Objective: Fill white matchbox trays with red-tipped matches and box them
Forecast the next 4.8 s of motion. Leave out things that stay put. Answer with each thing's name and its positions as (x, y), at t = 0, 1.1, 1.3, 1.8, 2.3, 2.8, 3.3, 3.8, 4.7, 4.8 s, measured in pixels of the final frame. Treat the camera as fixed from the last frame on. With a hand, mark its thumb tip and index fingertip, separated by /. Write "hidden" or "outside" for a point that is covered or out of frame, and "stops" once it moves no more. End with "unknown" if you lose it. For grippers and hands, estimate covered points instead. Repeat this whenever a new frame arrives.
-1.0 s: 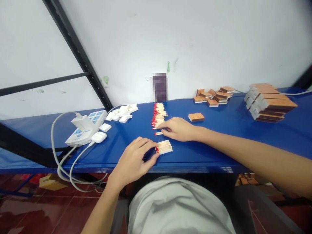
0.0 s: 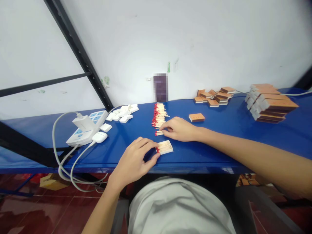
small bunch of red-tipped matches: (160, 133) (161, 134) (161, 134) (163, 134) (164, 133) (165, 135) (164, 131) (162, 142) hidden hidden
left hand: (158, 153)/(161, 149) (156, 153)/(158, 144) (156, 153)/(157, 144) (156, 153)/(158, 145) (157, 154)/(159, 147) (157, 153)/(159, 148) (157, 154)/(158, 144) (157, 154)/(160, 145) (158, 153)/(161, 150) (158, 153)/(161, 149)
right hand: (163, 131)/(162, 135) (162, 135)/(164, 137) (162, 135)/(165, 136) (165, 135)/(167, 135) (167, 136)/(169, 137) (167, 138)/(168, 137) (165, 134)/(167, 135) (165, 145)/(166, 147) (164, 136)/(169, 137) (166, 138)/(171, 138)

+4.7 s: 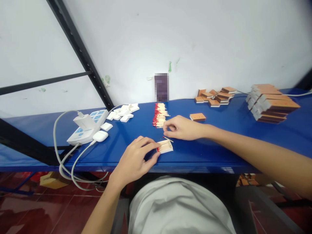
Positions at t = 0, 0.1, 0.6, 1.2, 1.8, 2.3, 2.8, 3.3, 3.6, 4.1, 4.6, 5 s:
white matchbox tray: (165, 146) (165, 146) (165, 146) (164, 145) (164, 144) (163, 145) (163, 144) (162, 145) (158, 148) (158, 147) (159, 146) hidden
orange matchbox sleeve: (198, 117) (198, 117) (198, 117) (191, 128) (185, 140) (176, 138) (175, 138) (174, 139) (167, 144) (168, 144) (168, 142) (163, 144)
left hand: (158, 152)/(162, 149) (158, 152)/(162, 148) (158, 152)/(161, 138) (158, 152)/(163, 148) (157, 150)/(164, 142) (157, 151)/(163, 147) (157, 151)/(162, 146) (157, 150)/(161, 138) (159, 152)/(161, 147) (158, 152)/(160, 145) (153, 150)/(160, 141) (153, 150)/(158, 140)
right hand: (165, 136)/(170, 137) (167, 138)/(172, 137) (169, 137)/(170, 138) (177, 120)/(178, 120) (190, 150)/(183, 138) (178, 148)/(176, 141) (177, 147)/(171, 137) (174, 149)/(170, 140) (167, 154)/(164, 143) (169, 155)/(164, 144) (171, 150)/(163, 143) (165, 154)/(157, 143)

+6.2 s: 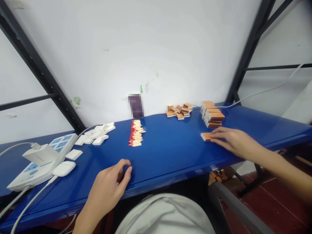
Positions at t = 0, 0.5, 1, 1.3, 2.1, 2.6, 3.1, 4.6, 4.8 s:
orange matchbox sleeve: (207, 136) (216, 129) hidden hidden (214, 131) stops
orange matchbox sleeve: (180, 116) (180, 116) hidden hidden (180, 126) stops
white matchbox tray: (100, 140) (100, 140) (100, 140) hidden hidden (95, 142) (108, 151) (137, 168) (137, 169)
left hand: (131, 168)/(130, 168) (132, 169)/(132, 168) (107, 149)/(106, 141) (108, 146)/(108, 137) (96, 143)/(101, 132) (90, 141)/(95, 131) (102, 147)/(108, 138) (135, 178)/(134, 167) (135, 179)/(135, 169)
right hand: (211, 140)/(206, 139) (217, 132)/(217, 130) (177, 126)/(174, 120) (176, 123)/(174, 119) (154, 139)/(159, 138) (139, 146)/(139, 143) (139, 147)/(139, 148) (143, 145)/(145, 147) (143, 146)/(145, 149)

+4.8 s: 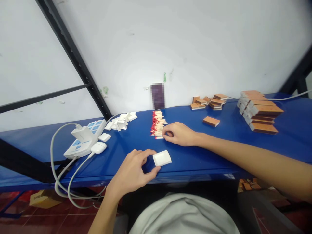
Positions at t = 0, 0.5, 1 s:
right hand: (165, 136)/(167, 139) (166, 139)/(165, 143) (164, 138)/(160, 138)

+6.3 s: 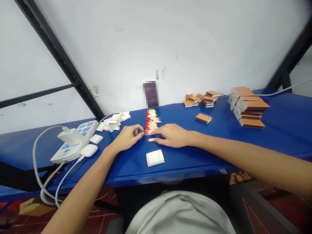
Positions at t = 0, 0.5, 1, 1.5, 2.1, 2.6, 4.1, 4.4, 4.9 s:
left hand: (144, 133)/(144, 134) (145, 136)/(145, 137) (144, 138)/(144, 139) (144, 138)/(144, 140) (144, 139)/(144, 140) (146, 138)/(145, 141) (143, 136)/(147, 134) stops
right hand: (156, 140)/(149, 135) (156, 140)/(150, 135) (156, 142)/(149, 142) (159, 141)/(150, 144) (159, 140)/(149, 140) (159, 138)/(149, 138) (158, 136)/(151, 135) (158, 136)/(151, 137) (158, 136)/(151, 134)

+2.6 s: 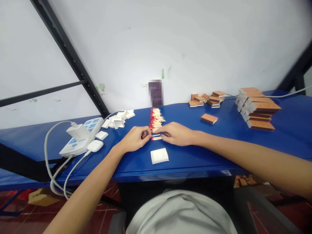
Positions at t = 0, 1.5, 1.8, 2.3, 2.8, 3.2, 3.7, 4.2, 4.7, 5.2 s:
left hand: (150, 136)/(150, 139) (148, 134)/(152, 132) (148, 134)/(152, 132) (148, 134)/(152, 130) (148, 134)/(151, 132) (148, 134)/(152, 132) (148, 134)/(151, 134) stops

